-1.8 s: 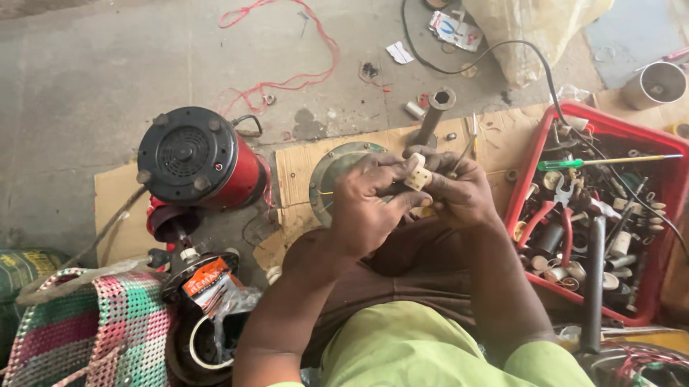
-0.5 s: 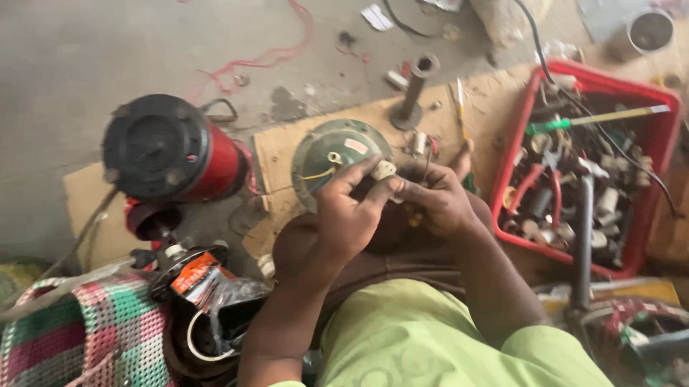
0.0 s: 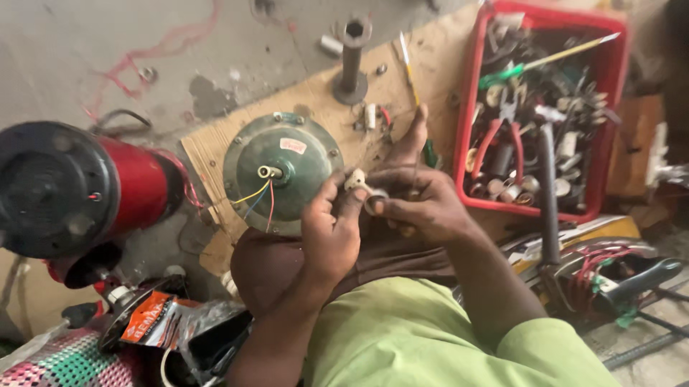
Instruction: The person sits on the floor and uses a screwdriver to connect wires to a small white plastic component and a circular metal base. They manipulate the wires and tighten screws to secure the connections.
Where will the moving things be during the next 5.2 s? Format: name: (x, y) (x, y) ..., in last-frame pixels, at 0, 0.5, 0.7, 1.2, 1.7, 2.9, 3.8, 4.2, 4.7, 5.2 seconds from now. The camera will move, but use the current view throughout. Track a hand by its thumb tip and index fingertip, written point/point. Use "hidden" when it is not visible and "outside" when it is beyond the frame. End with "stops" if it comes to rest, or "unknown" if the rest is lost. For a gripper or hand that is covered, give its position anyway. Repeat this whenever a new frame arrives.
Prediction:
cream plastic terminal block with ring clamp: (363, 188) (291, 100) (279, 114) (287, 162) (293, 130) (382, 116) (339, 150) (326, 149) (321, 147) (314, 112)
short yellow-handled screwdriver: (411, 210) (456, 142) (459, 131) (464, 104) (469, 79) hidden (478, 168) (617, 199) hidden hidden
small off-white plastic piece: hidden hidden (354, 25) (361, 31) (454, 60) hidden hidden hidden hidden hidden
left hand: (363, 188)/(357, 167) (281, 97)/(270, 74) (267, 116)/(255, 94) (289, 172)/(265, 145) (301, 139)/(281, 114) (383, 142)/(377, 106) (343, 160)/(337, 135) (330, 159)/(325, 134) (326, 159)/(319, 133) (319, 113)/(302, 96)
right hand: (379, 205)/(368, 182) (448, 106)/(448, 104) (399, 84)/(398, 85) (350, 36)/(349, 20) (452, 63)/(457, 62) (484, 76)/(485, 84) (477, 143)/(483, 146) (625, 169)/(634, 171) (570, 171)/(578, 175) (469, 70)/(465, 64)

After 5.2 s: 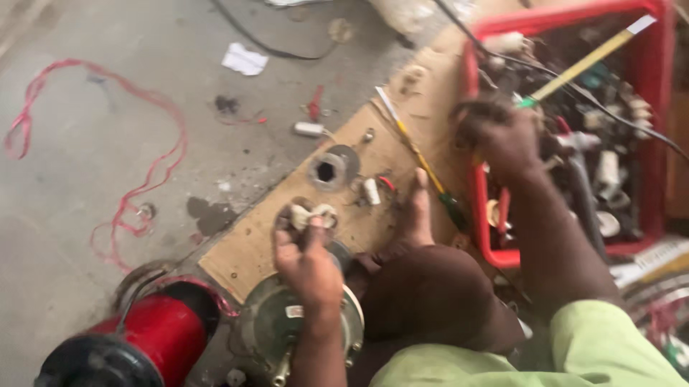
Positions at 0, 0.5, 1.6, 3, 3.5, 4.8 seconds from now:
cream plastic terminal block with ring clamp: (311, 218) (344, 220) (333, 207) (339, 204) (346, 202) (388, 306)
short yellow-handled screwdriver: hidden hidden outside (389, 13) (458, 60) (425, 321)
white plastic connector with clip: hidden hidden hidden outside (406, 76) (356, 273)
black power cable: (479, 45) (437, 7) outside stops
left hand: (316, 220)/(295, 203) (348, 224)/(332, 207) (337, 207)/(319, 196) (337, 208)/(319, 188) (338, 196)/(332, 167) (327, 276)/(360, 278)
right hand: (467, 113)/(462, 106) outside (317, 10)/outside outside (421, 81)/(405, 56) (433, 331)/(424, 316)

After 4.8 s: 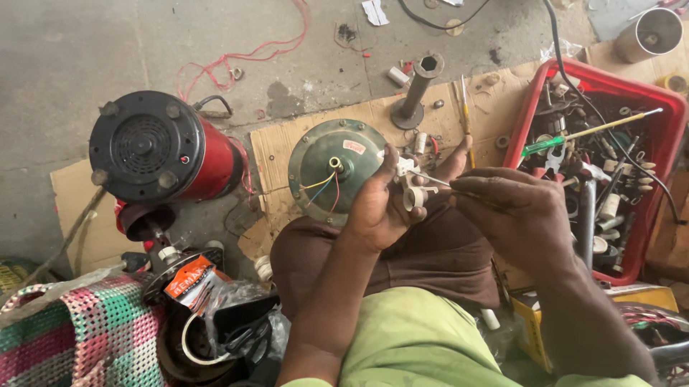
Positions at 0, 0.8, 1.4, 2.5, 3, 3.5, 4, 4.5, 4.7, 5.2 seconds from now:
cream plastic terminal block with ring clamp: (416, 196) (413, 197) (415, 195) (421, 199) (426, 199) (427, 198) (427, 185) (530, 204) (530, 216) (529, 215)
short yellow-handled screwdriver: (458, 188) (460, 190) (457, 185) (449, 170) (478, 183) (494, 221) (506, 253) (553, 269) (562, 273) (568, 264)
white plastic connector with clip: (401, 164) (393, 163) (396, 163) (404, 163) (407, 166) (408, 168) (412, 162) (525, 171) (526, 180) hidden
tiny metal screw: hidden hidden hidden hidden (445, 188) (470, 202) hidden hidden hidden hidden
left hand: (383, 147)/(407, 161) (387, 153)/(405, 162) (385, 152)/(407, 161) (402, 156)/(418, 164) (394, 154)/(420, 164) (396, 156)/(421, 166) (417, 146)/(424, 160) (547, 166)/(534, 187) (556, 179)/(539, 198) (527, 219)/(515, 198)
right hand: (460, 200)/(459, 182) (450, 191)/(454, 180) (454, 195)/(455, 172) (430, 178)/(431, 174) (456, 180)/(454, 177) (489, 198)/(491, 197) (507, 235)/(515, 231) (557, 256)/(566, 256) (571, 260)/(580, 260) (577, 239)/(582, 233)

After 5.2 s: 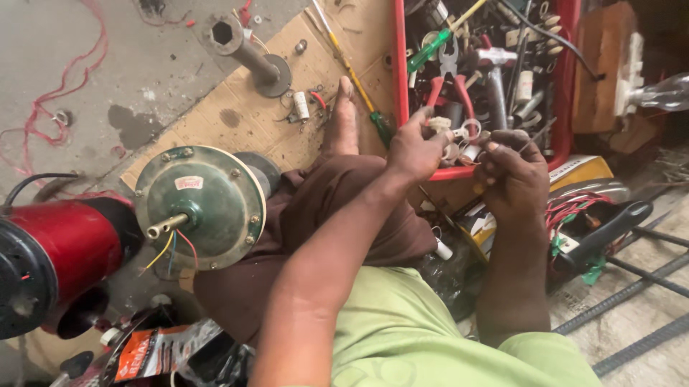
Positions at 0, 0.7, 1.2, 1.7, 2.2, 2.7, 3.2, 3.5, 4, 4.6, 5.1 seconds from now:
cream plastic terminal block with ring clamp: (449, 129) (335, 206) (329, 225) (338, 270) (341, 276) (342, 278) (345, 272) (343, 268) stops
short yellow-handled screwdriver: (493, 175) (426, 171) (394, 200) (380, 241) (382, 251) (375, 260) (390, 229) (431, 213) (366, 204) (343, 242) (339, 247)
tiny metal screw: hidden (387, 177) (364, 209) (359, 265) (360, 270) hidden hidden hidden hidden hidden hidden
left hand: (447, 135)/(432, 114) (338, 210)/(331, 196) (336, 227)/(332, 211) (345, 273)/(332, 255) (344, 277)/(335, 262) (348, 280)/(338, 265) (354, 278)/(344, 262) (353, 275)/(342, 255) stops
right hand: (495, 145)/(499, 136) (399, 180)/(395, 172) (373, 214)/(367, 205) (369, 264)/(358, 257) (368, 271)/(379, 262) (360, 277)/(356, 263) (403, 239)/(386, 217) (426, 216)/(426, 185) (368, 209)/(363, 150) (362, 249)/(338, 223) (358, 255)/(335, 233)

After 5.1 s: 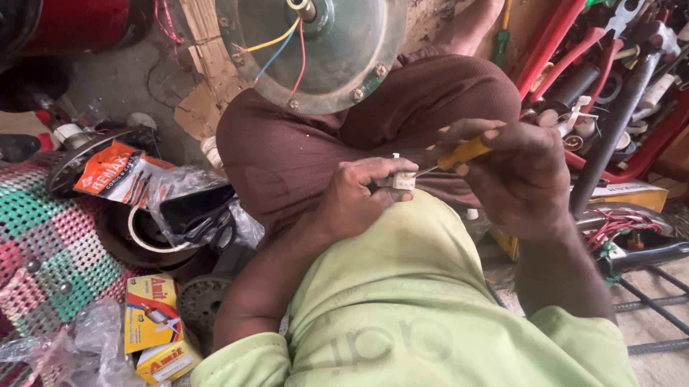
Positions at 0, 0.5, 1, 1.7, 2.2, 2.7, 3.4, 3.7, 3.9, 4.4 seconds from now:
short yellow-handled screwdriver: (459, 156) (454, 170) (460, 166) (454, 164) (452, 168) (454, 158) (448, 177) (448, 174) (448, 172) (452, 165)
right hand: (461, 175)/(484, 137) (467, 185)/(482, 143) (484, 167)/(496, 137) (466, 170)/(476, 141) (451, 180)/(471, 138) (475, 165)/(484, 138) (470, 187)/(478, 166) (466, 190)/(483, 163) (450, 185)/(469, 143) (472, 176)/(486, 137)

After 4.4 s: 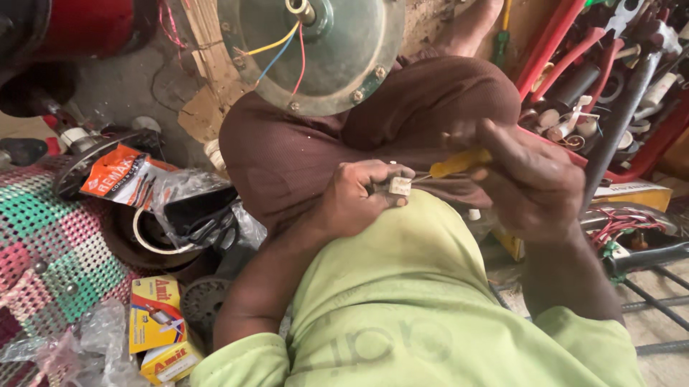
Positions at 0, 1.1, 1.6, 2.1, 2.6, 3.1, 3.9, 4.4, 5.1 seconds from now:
cream plastic terminal block with ring clamp: (399, 186) (400, 183) (363, 148) (326, 123) (346, 90) (332, 30) (326, 19) (323, 15) (324, 13)
short yellow-handled screwdriver: (452, 166) (450, 160) (473, 125) hidden hidden hidden outside (442, 58) (407, 58)
bunch of yellow, blue and red motor wires: (279, 55) (279, 55) (279, 55) (279, 49) outside outside outside stops
left hand: (405, 200)/(408, 175) (407, 196)/(410, 171) (369, 163)/(367, 123) (321, 131)/(317, 89) (338, 101)/(328, 63) (325, 40)/outside (343, 31)/outside stops
right hand: (472, 176)/(485, 137) (469, 159)/(484, 125) (472, 58)/(475, 59) (320, 21)/outside (336, 5)/outside (335, 6)/outside outside (450, 73)/(453, 47) (398, 68)/(400, 45)

